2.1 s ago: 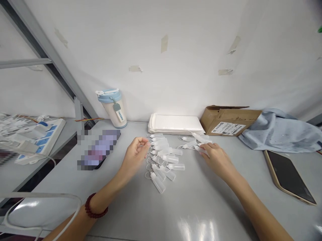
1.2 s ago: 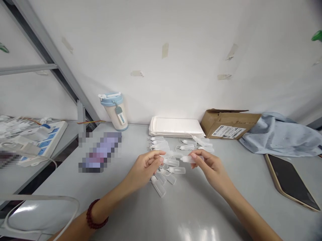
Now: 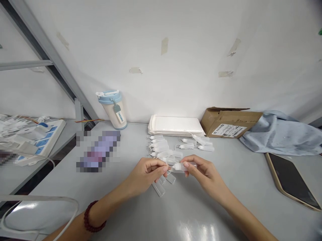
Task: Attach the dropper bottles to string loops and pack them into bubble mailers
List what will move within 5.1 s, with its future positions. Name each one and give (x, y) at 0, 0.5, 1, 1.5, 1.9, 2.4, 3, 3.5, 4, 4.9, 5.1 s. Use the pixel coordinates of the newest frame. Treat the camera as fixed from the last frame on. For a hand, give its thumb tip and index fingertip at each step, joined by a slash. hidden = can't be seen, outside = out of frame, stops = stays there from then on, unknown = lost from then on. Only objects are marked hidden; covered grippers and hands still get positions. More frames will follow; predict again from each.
translucent dropper bottle with white cap: (182, 167) (180, 173) (182, 167) (177, 163) (170, 161) (171, 162) (167, 170) stops
translucent dropper bottle with white cap: (187, 146) (187, 146) (187, 146) (187, 146) (187, 146) (187, 150) (189, 149) (183, 157) (179, 163) stops
left hand: (168, 168)/(169, 178) (169, 174)/(167, 186) (169, 170)/(171, 173) (165, 164)/(163, 172) (157, 158)/(155, 166) (158, 159)/(154, 168) (160, 159)/(153, 169) (161, 156)/(163, 155) (163, 159)/(165, 165) stops
right hand: (185, 162)/(181, 167) (180, 168)/(176, 173) (185, 164)/(179, 164) (182, 163)/(178, 160) (192, 153)/(185, 145) (192, 154)/(185, 149) (192, 152)/(188, 147) (187, 160)/(181, 156) (184, 166)/(178, 160) stops

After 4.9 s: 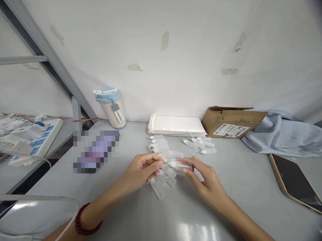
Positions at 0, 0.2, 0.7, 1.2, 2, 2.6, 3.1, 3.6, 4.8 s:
translucent dropper bottle with white cap: (180, 165) (180, 165) (179, 168) (178, 172) (179, 167) (177, 172) (165, 176) (165, 174) hidden
translucent dropper bottle with white cap: (190, 144) (190, 144) (190, 144) (190, 144) (190, 144) (190, 144) (190, 144) (190, 145) (187, 159)
left hand: (163, 161)/(164, 166) (163, 161)/(165, 167) (165, 165)/(164, 172) (165, 171)/(164, 178) (160, 157)/(164, 168) (166, 170)/(163, 179) (151, 164)/(144, 175) (155, 157)/(150, 171) (166, 167)/(168, 172)
right hand: (186, 169)/(179, 162) (185, 168)/(178, 163) (184, 171)/(177, 167) (183, 173)/(177, 171) (184, 172)/(178, 165) (182, 175)/(176, 168) (190, 158)/(186, 146) (186, 158)/(186, 150) (189, 160)/(185, 158)

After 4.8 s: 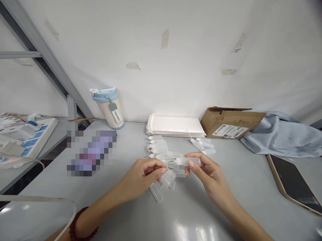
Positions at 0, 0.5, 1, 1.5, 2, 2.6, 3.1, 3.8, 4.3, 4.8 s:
translucent dropper bottle with white cap: (188, 161) (185, 166) (186, 166) (183, 169) (180, 173) (175, 167) (167, 165) (166, 165) hidden hidden
translucent dropper bottle with white cap: (208, 151) (208, 151) (208, 151) (208, 151) (208, 151) (208, 151) (209, 153) (202, 158) (186, 172) (184, 177)
left hand: (166, 169)/(168, 175) (166, 167)/(166, 175) (165, 166)/(166, 175) (165, 168)/(165, 177) (165, 169)/(163, 178) (158, 162)/(157, 169) (155, 153)/(151, 162) (156, 153)/(151, 165) (165, 165)/(166, 168) (168, 172)/(170, 177)
right hand: (189, 162)/(184, 159) (187, 165)/(182, 163) (187, 165)/(182, 164) (184, 169)/(179, 166) (178, 177)/(172, 168) (181, 171)/(176, 163) (211, 154)/(203, 151) (200, 158)/(196, 155) (184, 171)/(175, 168) (179, 177)/(171, 171)

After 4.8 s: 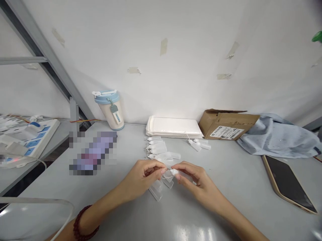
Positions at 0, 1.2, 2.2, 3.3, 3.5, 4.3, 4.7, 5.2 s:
translucent dropper bottle with white cap: (181, 175) (179, 179) (179, 177) (162, 168) (163, 170) hidden hidden hidden
translucent dropper bottle with white cap: (195, 145) (195, 145) (195, 145) (195, 145) (195, 144) (191, 158) (183, 164) (180, 167)
left hand: (165, 170)/(168, 175) (165, 178)/(169, 185) (166, 174)/(165, 181) (152, 160)/(145, 170) (150, 154)/(146, 165) (157, 157)/(159, 160) (162, 164)/(163, 170) (163, 164)/(161, 179)
right hand: (176, 174)/(168, 169) (177, 181)/(167, 177) (176, 181)/(170, 176) (192, 156)/(188, 149) (192, 156)/(190, 152) (193, 158)/(192, 158) (185, 167)/(180, 162) (183, 168)/(179, 165)

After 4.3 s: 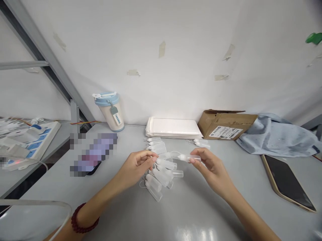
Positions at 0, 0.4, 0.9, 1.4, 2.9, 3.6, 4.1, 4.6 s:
translucent dropper bottle with white cap: (189, 158) (181, 164) (179, 167) (179, 168) (176, 173) (175, 170) (178, 165) (167, 154)
left hand: (157, 158)/(159, 161) (162, 165)/(163, 171) (163, 165)/(161, 180) (163, 165)/(160, 180) (164, 171)/(162, 182) (163, 168)/(162, 175) (158, 160)/(158, 169) (155, 156)/(153, 163)
right hand: (193, 158)/(191, 158) (184, 167)/(179, 163) (183, 169)/(178, 165) (183, 170)/(179, 166) (179, 175)/(172, 171) (180, 173)/(173, 167) (182, 168)/(176, 166) (186, 160)/(185, 150)

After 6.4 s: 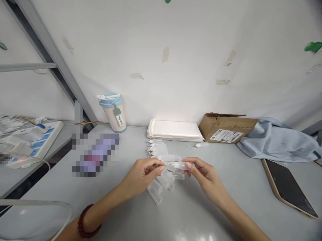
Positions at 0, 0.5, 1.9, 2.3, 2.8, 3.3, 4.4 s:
translucent dropper bottle with white cap: (182, 165) (180, 168) (179, 170) (178, 173) (178, 173) (178, 174) (162, 153)
left hand: (164, 167)/(166, 170) (164, 164)/(161, 176) (164, 168)/(162, 179) (165, 170)/(165, 181) (164, 169)/(164, 176) (163, 171)/(165, 178) (151, 150)/(154, 150)
right hand: (188, 163)/(181, 164) (186, 164)/(179, 166) (183, 169)/(176, 168) (181, 173)/(173, 170) (182, 171)/(174, 169) (180, 170)/(173, 171) (199, 155)/(197, 143)

